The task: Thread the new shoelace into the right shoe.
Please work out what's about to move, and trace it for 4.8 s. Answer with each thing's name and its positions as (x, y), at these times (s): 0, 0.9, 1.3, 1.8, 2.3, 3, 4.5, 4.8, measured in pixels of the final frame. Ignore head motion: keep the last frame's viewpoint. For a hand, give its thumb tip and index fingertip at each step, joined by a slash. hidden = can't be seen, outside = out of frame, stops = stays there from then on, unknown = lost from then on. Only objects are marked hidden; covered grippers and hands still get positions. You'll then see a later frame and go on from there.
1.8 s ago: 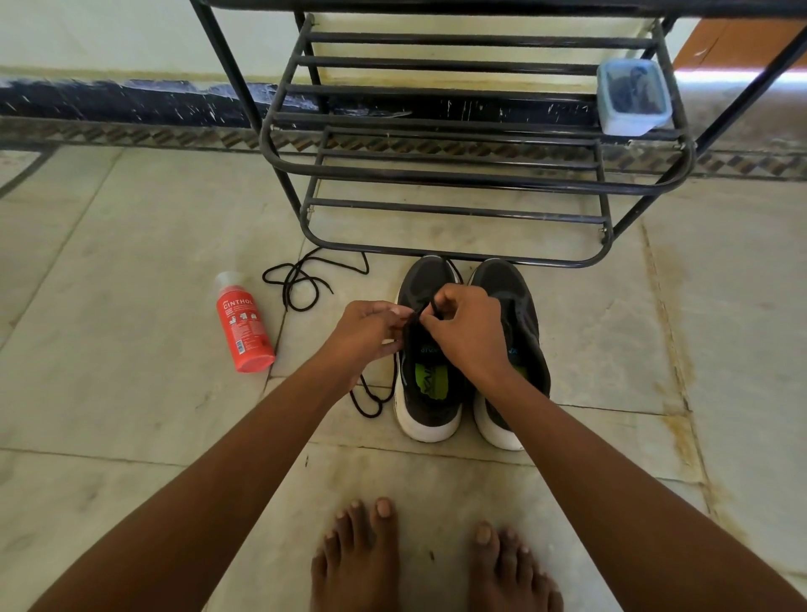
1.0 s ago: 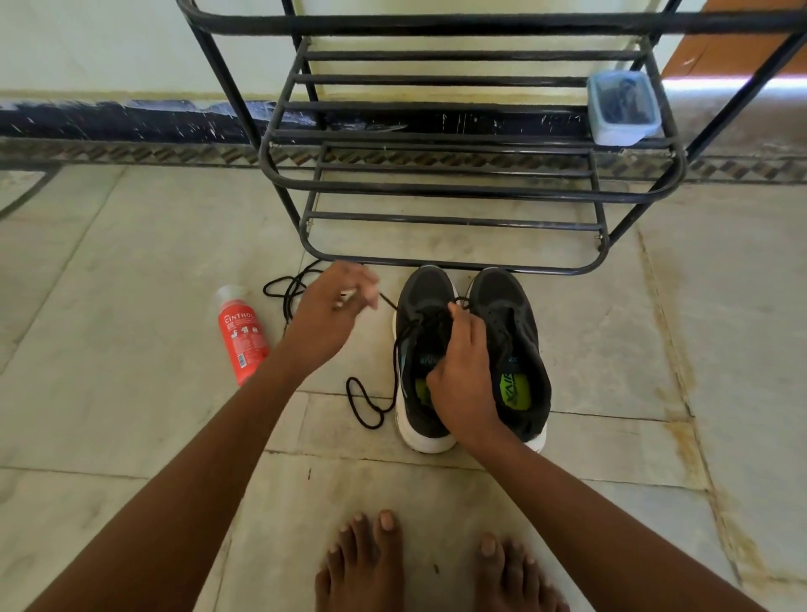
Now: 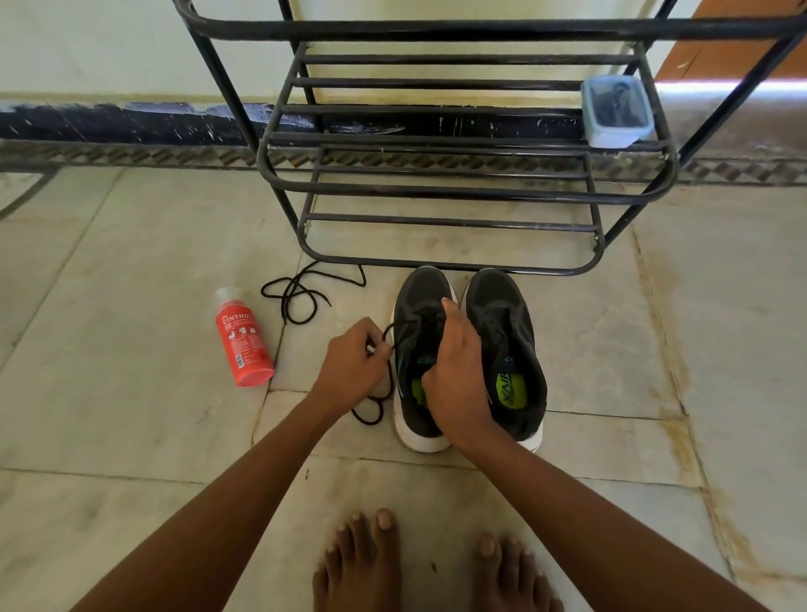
black shoelace: (391, 331) (388, 285) (376, 306) (393, 302) (395, 305) (416, 303) (450, 310) (448, 325)
left hand: (383, 342)/(381, 347) (354, 303)/(361, 302) (307, 298)/(322, 297) (354, 351)/(356, 341) (352, 358)/(353, 369) (422, 319)/(415, 319) (435, 334)/(408, 301) (431, 331)/(407, 306)
right hand: (435, 363)/(446, 300) (431, 272)/(429, 254) (425, 288)/(422, 284) (448, 255)/(440, 250) (452, 251)/(447, 240) (447, 331)/(447, 339) (492, 274)/(484, 279) (469, 333)/(484, 331)

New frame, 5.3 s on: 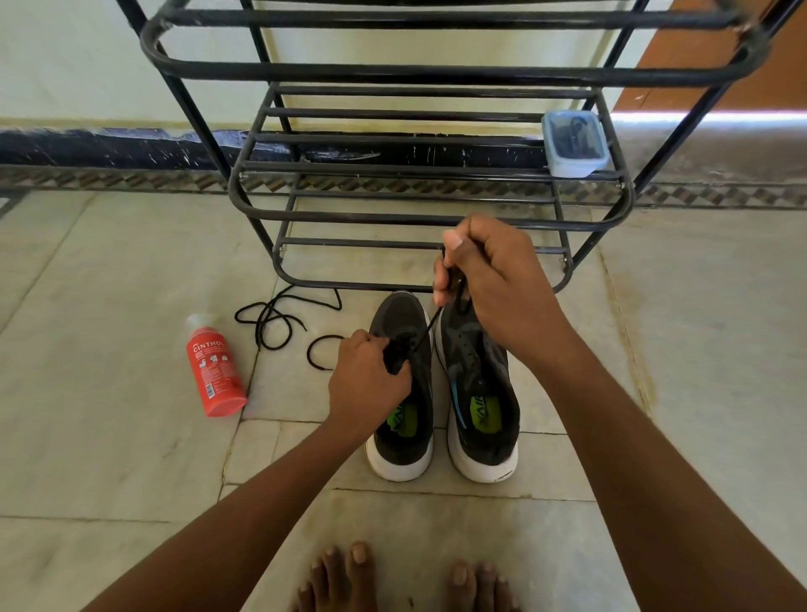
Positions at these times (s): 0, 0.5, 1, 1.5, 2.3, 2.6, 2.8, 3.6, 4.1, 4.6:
black shoelace: (424, 336) (418, 288) (407, 306) (431, 325) (393, 343) (388, 351) (388, 351) (384, 348) (368, 360) (367, 368)
left hand: (410, 358)/(396, 348) (423, 312)/(407, 265) (374, 295)/(383, 296) (405, 383)/(396, 351) (374, 373)/(376, 363) (371, 375)/(375, 365) (372, 373)/(376, 363) (369, 359)/(377, 362) (348, 361)/(346, 352) (342, 349)/(346, 343)
right hand: (452, 235)/(448, 268) (454, 246)/(455, 270) (482, 330)/(481, 325) (468, 330)/(463, 333) (401, 351)/(398, 357) (400, 351)/(394, 353) (396, 350)/(401, 361) (394, 357)/(396, 359) (408, 390)/(437, 332) (417, 397)/(443, 328)

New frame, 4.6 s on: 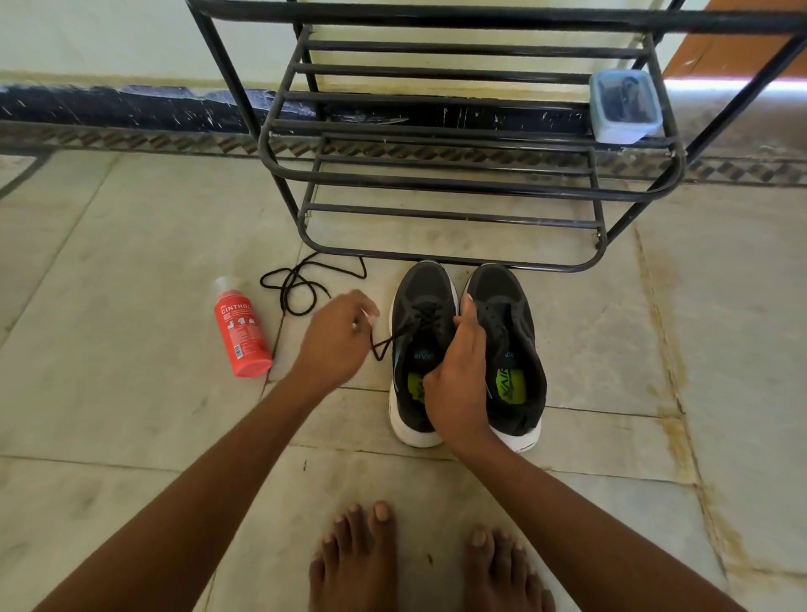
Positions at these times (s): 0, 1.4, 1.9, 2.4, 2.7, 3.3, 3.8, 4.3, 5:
black shoelace: (393, 336) (396, 309) (411, 312) (413, 307) (414, 310) (422, 322) (452, 330) (462, 316) (450, 281)
left hand: (369, 315)/(374, 310) (335, 351)/(343, 360) (404, 311)/(403, 307) (428, 317)/(427, 324) (432, 319)/(431, 322) (434, 329)/(435, 326) (431, 337)/(395, 310) (434, 334)/(397, 307) (422, 278)/(431, 275)
right hand: (442, 367)/(473, 298) (460, 275)/(464, 268) (431, 339)/(438, 332) (459, 332)/(447, 337) (460, 333)/(449, 342) (454, 324)/(444, 325) (492, 275)/(487, 281) (504, 250)/(492, 272) (478, 288)/(475, 299)

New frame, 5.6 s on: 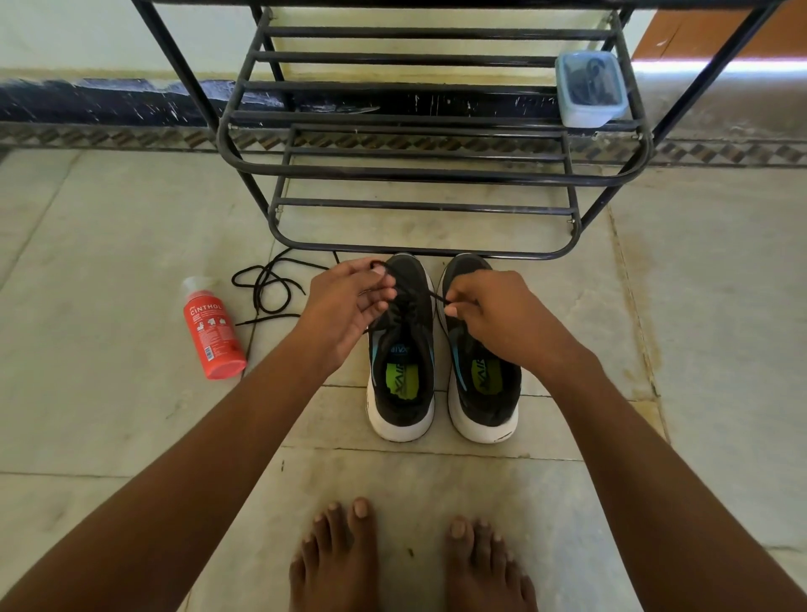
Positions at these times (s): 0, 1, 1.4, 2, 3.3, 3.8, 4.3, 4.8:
black shoelace: (416, 290) (406, 304) (399, 307) (389, 313) (368, 332) (368, 329) (371, 334) (372, 327)
left hand: (380, 275)/(383, 269) (377, 341)/(378, 333) (374, 341)/(379, 334) (375, 341)/(377, 332) (346, 330)/(335, 328) (343, 322)/(337, 336) (363, 344)/(358, 324) (363, 306)/(356, 306)
right hand: (452, 301)/(447, 307) (404, 314)/(409, 311) (394, 324)/(404, 321) (393, 324)/(398, 325) (416, 354)/(425, 295) (419, 354)/(423, 298) stops

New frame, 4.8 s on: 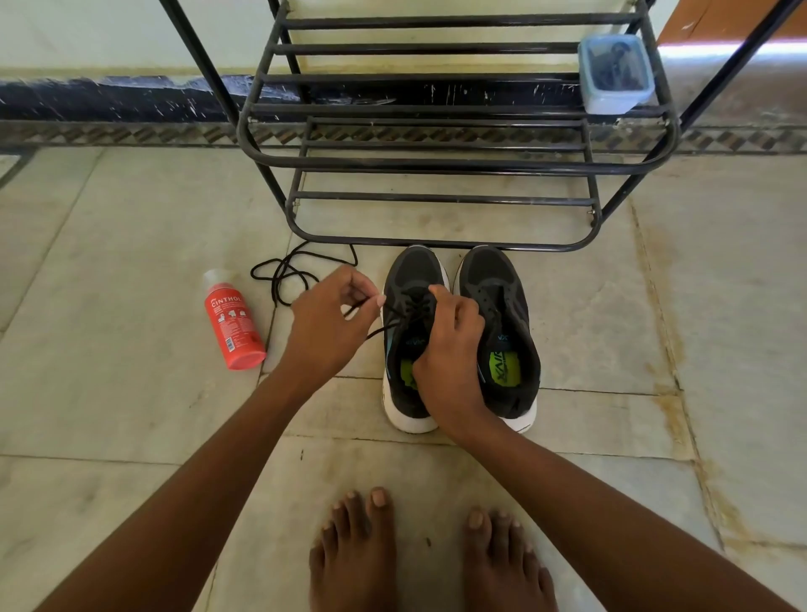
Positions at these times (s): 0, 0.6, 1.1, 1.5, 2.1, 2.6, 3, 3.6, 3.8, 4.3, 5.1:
black shoelace: (391, 318) (382, 277) (393, 317) (418, 301) (429, 292) (431, 292) (432, 293) (430, 302) (436, 300) (436, 312) (425, 324)
left hand: (382, 297)/(375, 297) (338, 293)/(348, 292) (366, 301)/(368, 314) (396, 288)/(404, 296) (428, 317)/(428, 317) (430, 315)/(431, 316) (430, 315)/(431, 314) (432, 321)/(421, 301) (422, 327)/(406, 293) (418, 323)/(394, 309) (381, 272)/(412, 254)
right hand: (430, 347)/(437, 290) (430, 262)/(430, 248) (424, 318)/(440, 300) (436, 325)/(437, 325) (445, 325)/(438, 321) (446, 325)/(438, 320) (446, 322)/(438, 322) (449, 312)/(440, 316) (474, 290)/(464, 295) (462, 294)/(467, 305) (472, 241)/(451, 228)

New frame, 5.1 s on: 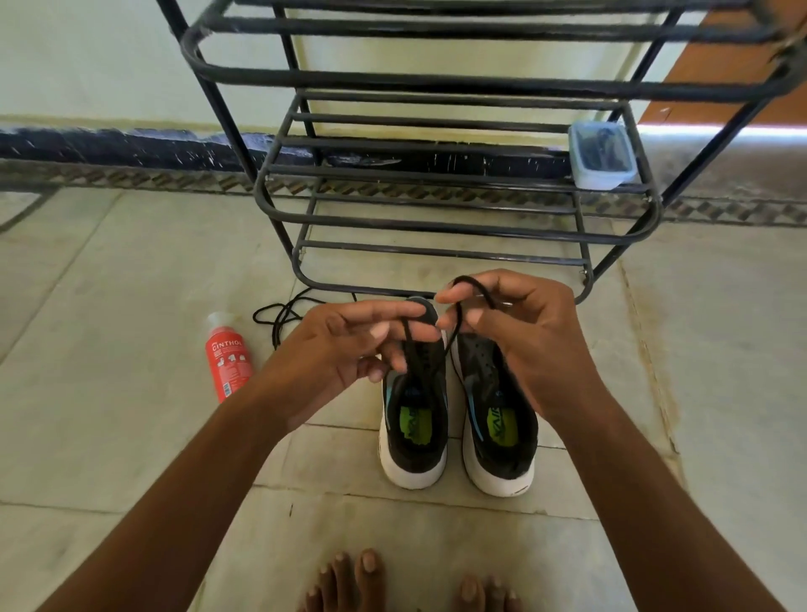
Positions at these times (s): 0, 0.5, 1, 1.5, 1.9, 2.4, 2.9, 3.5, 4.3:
black shoelace: (425, 385) (407, 351) (412, 349) (422, 344) (424, 345) (422, 346) (422, 346) (409, 374) (400, 366)
left hand: (385, 331)/(414, 315) (380, 275)/(404, 287) (403, 253)/(414, 233) (419, 234)/(416, 229) (412, 230)/(416, 230) (411, 231)/(415, 226) (409, 232)/(412, 228) (349, 383)/(361, 394) (373, 343)/(381, 341)
right hand: (473, 308)/(453, 295) (462, 264)/(470, 221) (458, 235)/(452, 226) (460, 226)/(465, 210) (455, 230)/(459, 215) (450, 233)/(451, 218) (453, 235)/(454, 223) (439, 379)/(439, 361) (428, 353)/(424, 366)

